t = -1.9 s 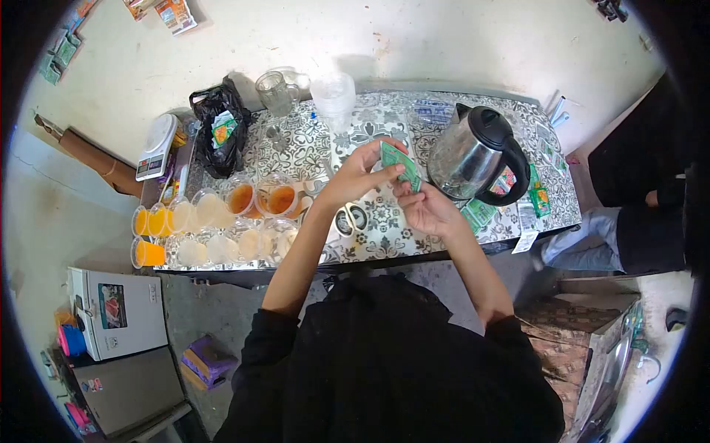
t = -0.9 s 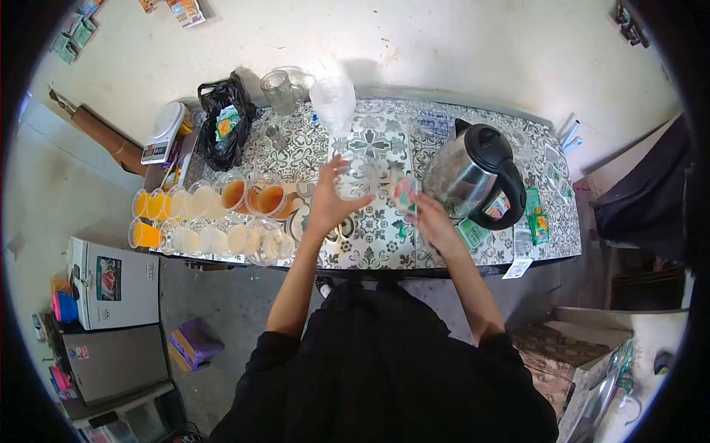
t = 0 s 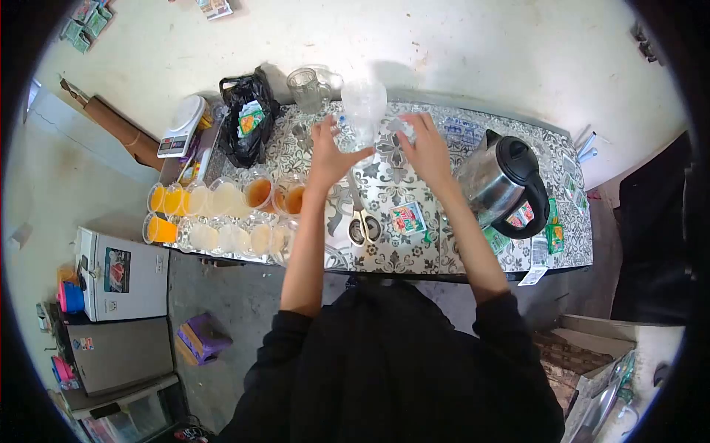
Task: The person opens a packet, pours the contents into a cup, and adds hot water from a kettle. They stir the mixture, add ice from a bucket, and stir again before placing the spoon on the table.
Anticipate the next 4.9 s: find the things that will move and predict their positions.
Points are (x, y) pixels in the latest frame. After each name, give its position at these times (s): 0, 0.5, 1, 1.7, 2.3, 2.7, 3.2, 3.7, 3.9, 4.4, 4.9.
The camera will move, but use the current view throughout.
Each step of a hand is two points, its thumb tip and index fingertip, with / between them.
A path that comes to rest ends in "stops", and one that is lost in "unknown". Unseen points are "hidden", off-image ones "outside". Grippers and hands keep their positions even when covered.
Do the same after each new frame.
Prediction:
green drink powder packet: (407, 218) (407, 218) (407, 218) (407, 218) (407, 218) (407, 218) (405, 221) (427, 214) (439, 196) (428, 179) (423, 170)
clear plastic cup: (353, 135) (294, 76) (361, 115) hidden hidden hidden hidden hidden hidden hidden hidden
stack of clear plastic cups: (364, 106) (366, 104) (374, 63) (365, 106) (366, 109) stops
clear plastic cup: hidden hidden hidden hidden (400, 81) (391, 175) (381, 172) (387, 170) (405, 183) stops
left hand: (374, 153)/(333, 115) (320, 79)/(262, 67) (385, 125)/(333, 101) (378, 118)/(343, 91) (391, 136)/(319, 107) (403, 195)/(368, 150) (393, 190)/(356, 152) (400, 189)/(363, 150) (415, 205)/(388, 160) (407, 168)/(407, 165) (404, 168)/(402, 164)
right hand: (400, 134)/(405, 118) (373, 117)/(374, 111) (390, 70)/(391, 57) (371, 118)/(367, 114) (418, 96)/(412, 89) (422, 197)/(428, 188) (411, 220)/(420, 216) (438, 215)/(436, 218) (452, 202)/(449, 204) (440, 180)/(439, 181) (425, 173)/(424, 167)

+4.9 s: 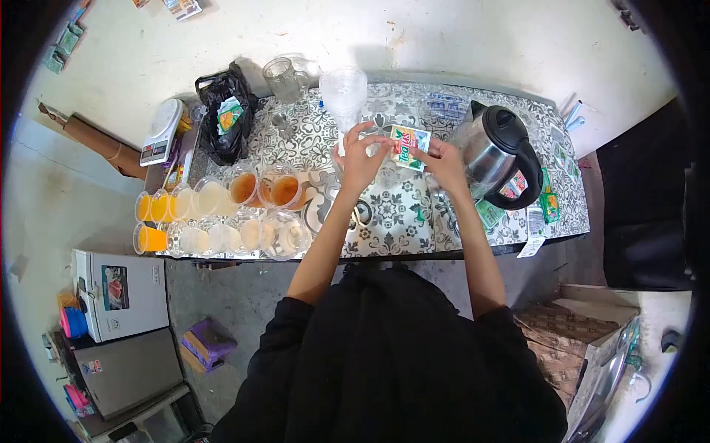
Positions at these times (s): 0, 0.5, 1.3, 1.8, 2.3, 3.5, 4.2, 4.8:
green drink powder packet: (409, 147) (402, 144) (400, 140) (398, 138) (398, 142) (401, 210) stops
steel and black electric kettle: (495, 154) (495, 154) (495, 154) (495, 154) (495, 154) (488, 152) (476, 150) (467, 144)
left hand: (389, 147)/(387, 142) (387, 151)/(383, 147) (387, 147)/(383, 143) (385, 146)/(381, 142) (383, 149)/(381, 145) (397, 222)/(400, 216) (420, 181)/(360, 140) (413, 178)/(377, 143)
right hand: (411, 150)/(409, 144) (407, 148)/(409, 138) (407, 145)/(410, 136) (404, 144)/(407, 133) (405, 148)/(408, 137) (520, 169)/(528, 172) (497, 142)/(504, 116) (475, 139)/(479, 108)

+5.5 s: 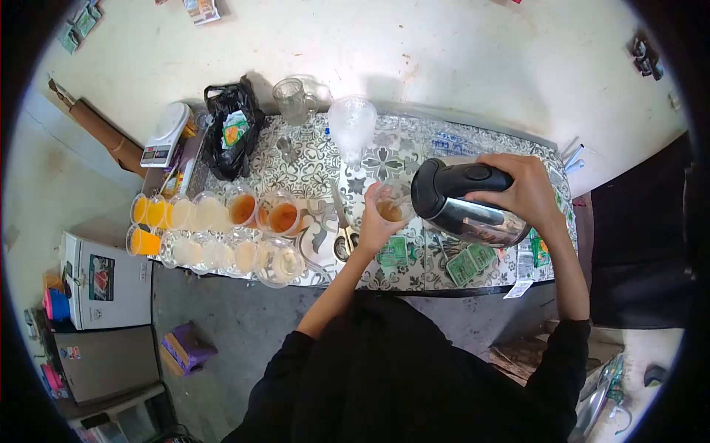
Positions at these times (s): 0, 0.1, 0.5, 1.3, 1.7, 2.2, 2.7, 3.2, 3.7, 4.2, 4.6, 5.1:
clear plastic cup: (392, 204) (392, 203) (392, 204) (392, 204) (392, 203) (394, 202) (395, 189) (397, 183) (393, 195) (409, 187) (419, 166) (429, 157)
steel and black electric kettle: (469, 202) (471, 203) (472, 204) (471, 207) (473, 209) (480, 201) (481, 186) (475, 189) stops
metal spoon: (446, 250) (446, 250) (446, 250) (446, 250) (446, 250) (446, 250) (446, 250) (443, 246) (465, 217) (466, 188) (462, 182) (485, 185)
left hand: (409, 220)/(377, 181) (408, 220)/(378, 180) (407, 221)/(378, 181) (406, 220)/(378, 181) (406, 219)/(378, 179) (409, 219)/(384, 184) (412, 210)/(389, 166) (414, 200)/(392, 151) (415, 222)/(387, 168) (425, 209)/(412, 153) (437, 182)/(429, 130) (451, 176)/(442, 115)
right hand: (474, 196)/(482, 163) (473, 198)/(482, 163) (474, 198)/(484, 163) (473, 201)/(484, 166) (473, 204)/(484, 167) (503, 191)/(515, 170) (515, 199)/(528, 189) (433, 245)/(441, 240) (474, 194)/(467, 186) (443, 170)/(437, 161) (451, 151)/(441, 144) (470, 152)/(460, 143)

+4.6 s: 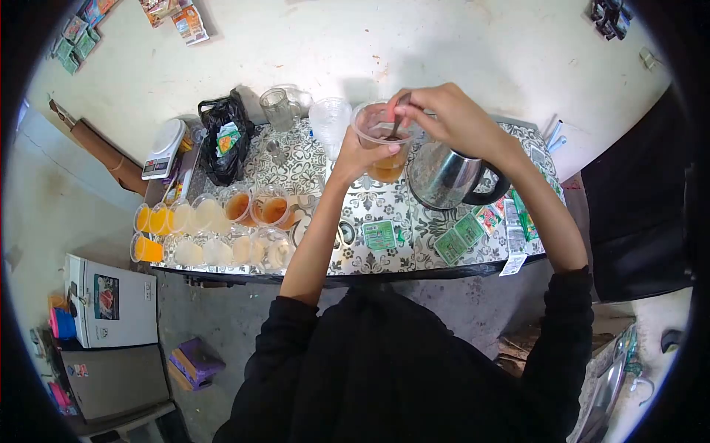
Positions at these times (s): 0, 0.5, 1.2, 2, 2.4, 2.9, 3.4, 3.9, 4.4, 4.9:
clear plastic cup: (384, 140) (389, 128) (401, 138) (378, 220) (292, 299) (164, 381) (127, 357) (109, 298) (103, 265) (114, 235)
metal spoon: (397, 122) (409, 113) (427, 115) (386, 206) (230, 344) (138, 418) (105, 368) (83, 293) (79, 257) (94, 214)
left hand: (399, 148)/(389, 108) (408, 139)/(396, 93) (421, 154)/(405, 106) (405, 237)/(370, 177) (327, 318)/(271, 257) (187, 394)/(146, 364) (137, 361)/(118, 345) (116, 298)/(104, 290) (106, 269)/(101, 259) (118, 239)/(112, 228)
right hand: (401, 115)/(394, 113) (414, 110)/(407, 106) (419, 110)/(413, 115) (395, 212)/(384, 203) (290, 312)/(269, 315) (160, 393)/(153, 393) (126, 360)/(118, 361) (98, 296)/(95, 295) (96, 265)/(95, 264) (114, 223)/(117, 221)

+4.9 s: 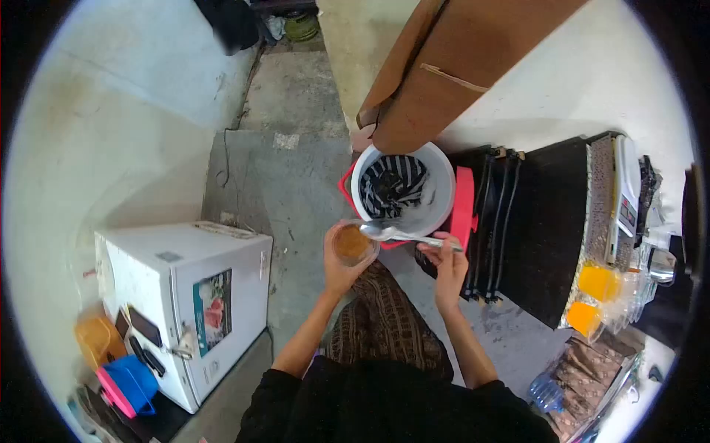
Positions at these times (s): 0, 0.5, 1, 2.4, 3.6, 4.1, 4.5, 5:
clear plastic cup: (354, 244) (367, 196) (357, 200) (382, 181) (378, 200) stops
metal spoon: (405, 236) (403, 193) (395, 198) (408, 178) hidden (398, 197) (378, 177) (409, 180)
left hand: (372, 255)/(341, 223) (379, 211)/(360, 180) (370, 215)/(347, 186) (390, 189)/(374, 172) (386, 214)/(370, 189) stops
right hand: (438, 242)/(431, 232) (404, 207)/(403, 205) (397, 199)/(398, 193) (424, 190)/(421, 186) (392, 196)/(393, 196) (404, 198)/(401, 197) (388, 185)/(387, 183) (416, 188)/(417, 185)

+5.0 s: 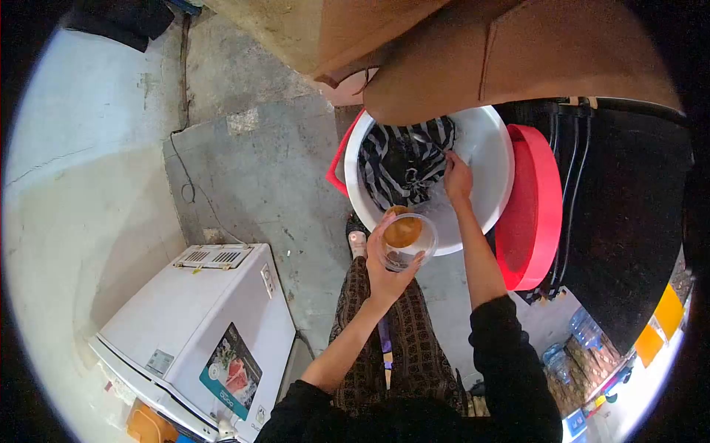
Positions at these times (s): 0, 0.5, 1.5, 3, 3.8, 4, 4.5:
clear plastic cup: (405, 237) (402, 235) (395, 233) (409, 193) (403, 240) (406, 246) (402, 229)
metal spoon: (434, 146) (423, 156) (417, 160) (449, 160) (422, 161) (407, 169) (406, 165)
left hand: (422, 254)/(389, 219) (418, 252)/(381, 220) (414, 249)/(374, 216) (429, 205)/(394, 177) (422, 256)/(387, 223) (423, 264)/(385, 230) (419, 247)/(386, 212)
right hand: (447, 157)/(447, 151) (441, 166)/(439, 160) (431, 168)/(427, 163) (474, 178)/(469, 170) (440, 173)/(437, 168) (415, 173)/(412, 169) (420, 177)/(418, 171)

